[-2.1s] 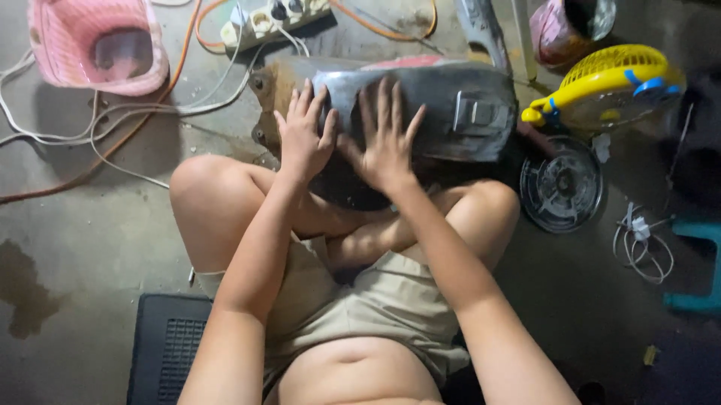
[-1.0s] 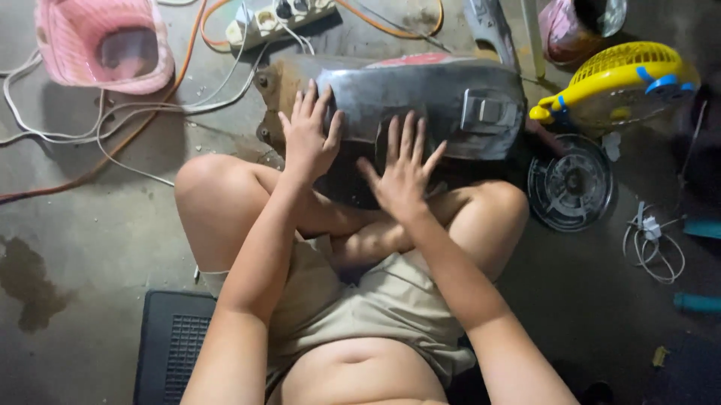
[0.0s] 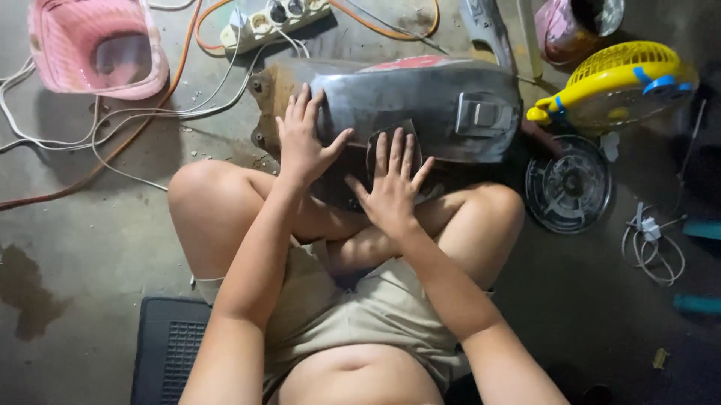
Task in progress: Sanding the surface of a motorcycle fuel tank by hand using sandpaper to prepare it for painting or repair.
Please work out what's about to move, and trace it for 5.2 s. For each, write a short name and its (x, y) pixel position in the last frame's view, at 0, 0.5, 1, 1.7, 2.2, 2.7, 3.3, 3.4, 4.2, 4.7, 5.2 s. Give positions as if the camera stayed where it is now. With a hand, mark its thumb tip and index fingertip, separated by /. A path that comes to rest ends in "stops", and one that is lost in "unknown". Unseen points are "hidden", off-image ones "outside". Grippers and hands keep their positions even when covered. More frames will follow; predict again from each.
dark sandpaper sheet: (393, 151) (405, 125) (394, 152) (392, 151) (400, 140) (394, 150) (425, 128) (400, 154) (379, 150) (338, 126) (330, 115)
left hand: (353, 135)/(322, 91) (353, 139)/(324, 96) (354, 138)/(324, 96) (354, 137)/(325, 94) (349, 140)/(318, 99) (349, 135)/(318, 93) (350, 137)/(320, 96) (349, 136)/(320, 95) (344, 131)/(318, 93) (380, 169)/(385, 141) (368, 144)/(352, 97)
right hand: (346, 182)/(382, 136) (360, 146)/(397, 108) (348, 178)/(382, 138) (343, 180)/(380, 136) (352, 154)/(391, 118) (344, 178)/(383, 138) (370, 138)/(423, 107) (345, 173)/(396, 132) (340, 179)/(363, 135) (337, 166)/(344, 126) (371, 162)/(368, 146)

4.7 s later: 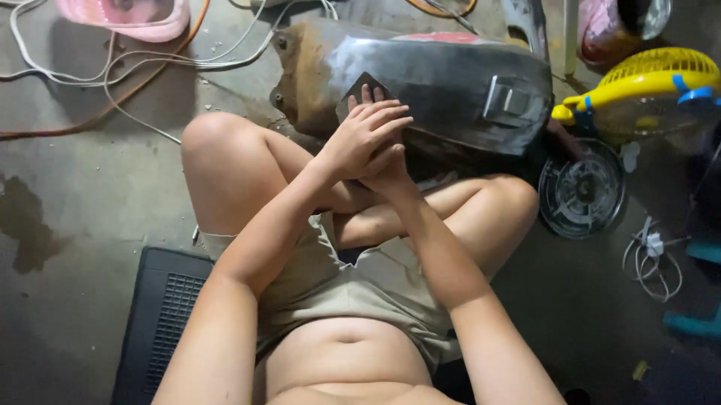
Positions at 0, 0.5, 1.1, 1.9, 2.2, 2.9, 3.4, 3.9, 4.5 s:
dark sandpaper sheet: (364, 99) (358, 86) (359, 86) (350, 77) (344, 76) (345, 59) (354, 60) (376, 75) (371, 64)
left hand: (404, 147)/(414, 118) (393, 121)/(383, 70) (395, 131)/(386, 75) (397, 113)/(367, 57) (391, 102)/(357, 52) (392, 67)/(357, 26) (406, 95)/(372, 36) (420, 128)/(410, 63) (413, 119)/(397, 49)
right hand: (357, 140)/(371, 99) (395, 138)/(395, 121) (459, 95)/(460, 82) (456, 71)/(458, 56) (455, 73)/(456, 58) (453, 71)/(454, 57) (446, 73)/(449, 58) (443, 76)/(447, 60) (449, 73)/(453, 59)

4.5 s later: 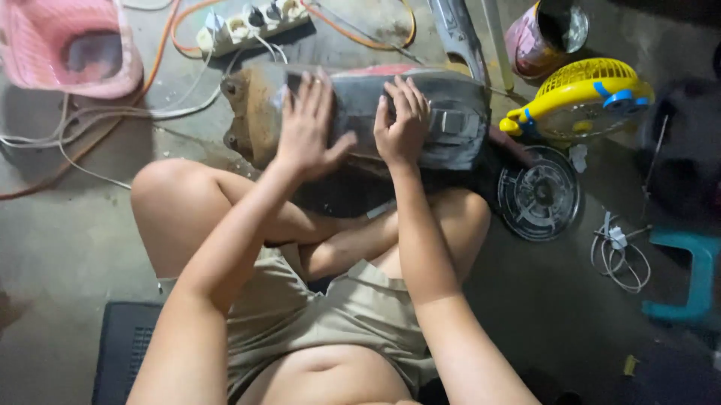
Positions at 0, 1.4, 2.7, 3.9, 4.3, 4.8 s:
dark sandpaper sheet: (308, 97) (312, 131) (313, 124) (326, 118) (307, 97) (303, 103)
left hand: (356, 142)/(330, 81) (357, 171)/(334, 116) (361, 159)/(334, 105) (361, 155)/(350, 106) (348, 120)/(328, 77) (349, 132)/(318, 83)

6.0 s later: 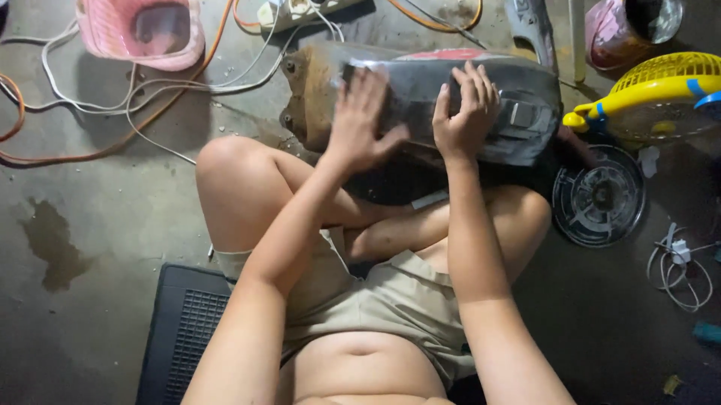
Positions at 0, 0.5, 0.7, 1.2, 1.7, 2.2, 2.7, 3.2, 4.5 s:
dark sandpaper sheet: (364, 91) (363, 90) (349, 76) (357, 98) (341, 75) (368, 91) (341, 74) (369, 91) (375, 96)
left hand: (407, 132)/(384, 73) (406, 132)/(383, 71) (391, 99)/(367, 50) (398, 125)/(374, 74) (370, 85)/(355, 46) (404, 144)/(399, 84) (373, 82)/(350, 44) (404, 139)/(392, 78) (415, 148)/(393, 83)

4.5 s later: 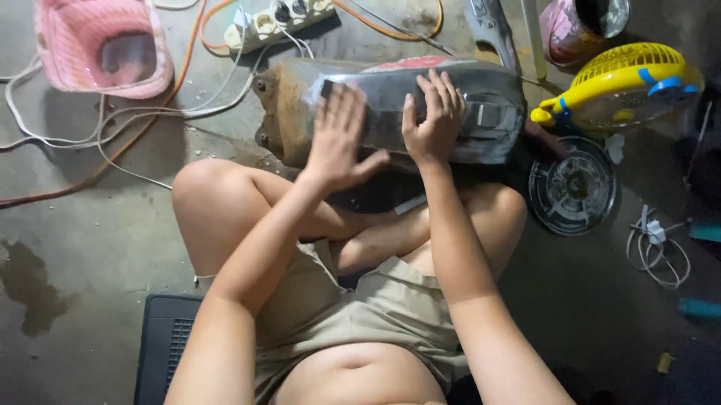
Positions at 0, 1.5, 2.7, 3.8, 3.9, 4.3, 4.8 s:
dark sandpaper sheet: (342, 107) (338, 130) (333, 125) (345, 116) (367, 153) (368, 154) (312, 103)
left hand: (387, 154)/(359, 93) (387, 164)/(354, 111) (388, 156)/(349, 109) (402, 162)/(361, 106) (397, 198)/(395, 145) (395, 192)/(393, 149) (372, 125)/(316, 84)

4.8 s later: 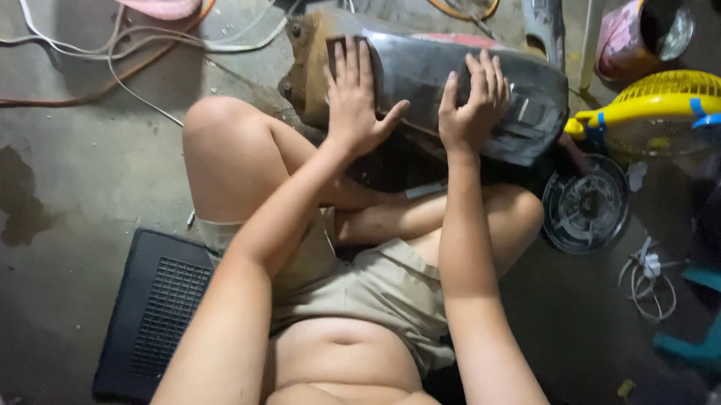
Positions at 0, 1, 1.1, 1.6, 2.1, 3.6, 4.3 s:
dark sandpaper sheet: (351, 65) (345, 60) (360, 70) (351, 50) (377, 55) (372, 66) (360, 48)
left hand: (408, 103)/(361, 46) (394, 89)/(354, 36) (409, 122)/(373, 51) (388, 75)/(365, 28) (409, 109)/(398, 49) (408, 124)/(388, 58) (395, 85)/(374, 31)

